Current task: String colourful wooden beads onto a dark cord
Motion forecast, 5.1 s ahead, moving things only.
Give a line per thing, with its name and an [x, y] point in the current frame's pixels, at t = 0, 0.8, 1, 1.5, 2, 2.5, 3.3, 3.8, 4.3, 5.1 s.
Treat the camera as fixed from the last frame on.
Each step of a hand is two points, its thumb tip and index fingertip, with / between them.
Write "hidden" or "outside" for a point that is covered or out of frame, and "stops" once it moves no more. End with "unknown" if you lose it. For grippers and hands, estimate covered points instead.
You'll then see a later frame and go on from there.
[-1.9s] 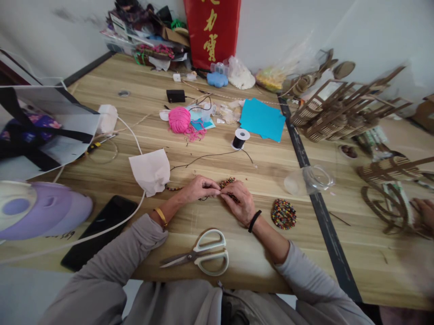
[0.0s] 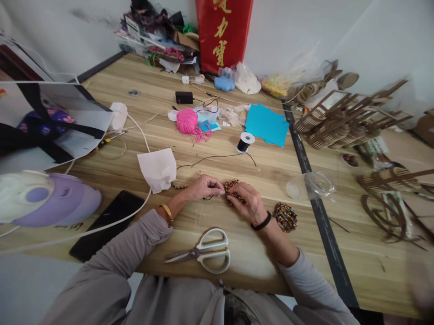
dark cord strung with beads: [207, 198] [209, 200] [210, 199] [214, 192] [213, 191] [212, 189] [209, 196] stops
left hand: [225, 193]/[224, 194] [226, 198]/[227, 187] [225, 198]/[228, 188] [211, 193]/[223, 192] [217, 194]/[226, 187] [225, 194]/[223, 195] [221, 193]/[219, 195] [219, 193]/[218, 195] stops
right hand: [229, 196]/[228, 195] [226, 198]/[223, 197] [228, 199]/[224, 197] [231, 196]/[230, 195] [230, 196]/[227, 195] [227, 198]/[227, 194] [243, 188]/[236, 192] [233, 194]/[230, 193] [225, 193]/[222, 193] [230, 193]/[228, 194]

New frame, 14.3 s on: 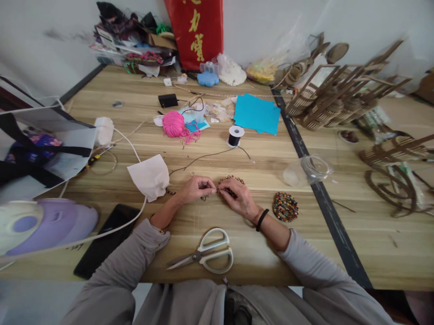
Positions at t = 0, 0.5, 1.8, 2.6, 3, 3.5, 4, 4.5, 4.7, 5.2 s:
left hand: [216, 192]/[214, 193] [217, 192]/[214, 193] [217, 193]/[215, 192] [218, 194]/[216, 193] [217, 193]/[215, 193] [210, 197]/[211, 197] [196, 201]/[206, 197] [219, 193]/[219, 188] [220, 193]/[217, 191] [219, 193]/[217, 193]
right hand: [221, 191]/[218, 191] [221, 192]/[218, 192] [219, 194]/[217, 193] [219, 196]/[217, 195] [220, 194]/[218, 194] [223, 191]/[222, 192] [224, 192]/[222, 193] [222, 192]/[219, 193] [222, 193]/[219, 193] [228, 185]/[228, 185]

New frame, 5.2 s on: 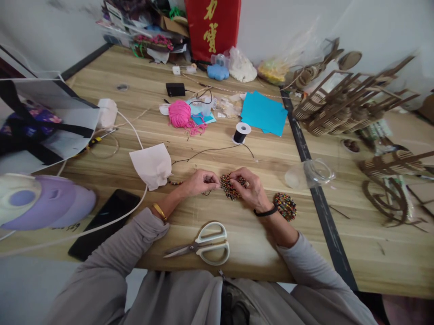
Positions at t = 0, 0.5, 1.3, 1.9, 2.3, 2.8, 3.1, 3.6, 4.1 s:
right hand: [231, 180]/[231, 180] [233, 194]/[231, 197] [226, 195]/[227, 198] [221, 191]/[221, 192] [224, 186]/[222, 187] stops

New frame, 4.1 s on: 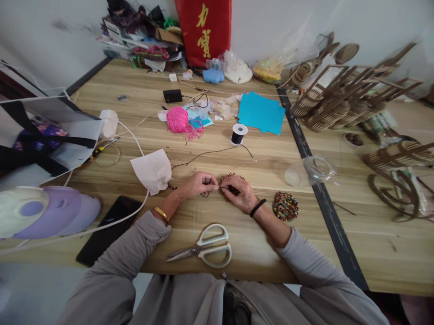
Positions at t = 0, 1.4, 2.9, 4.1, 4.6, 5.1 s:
dark cord strung with beads: [205, 194] [205, 194] [206, 195] [209, 188] [210, 187] [206, 187]
left hand: [220, 189]/[216, 189] [221, 190]/[217, 190] [220, 192]/[218, 189] [205, 189]/[214, 188] [218, 190]/[222, 186] [217, 184]/[215, 184]

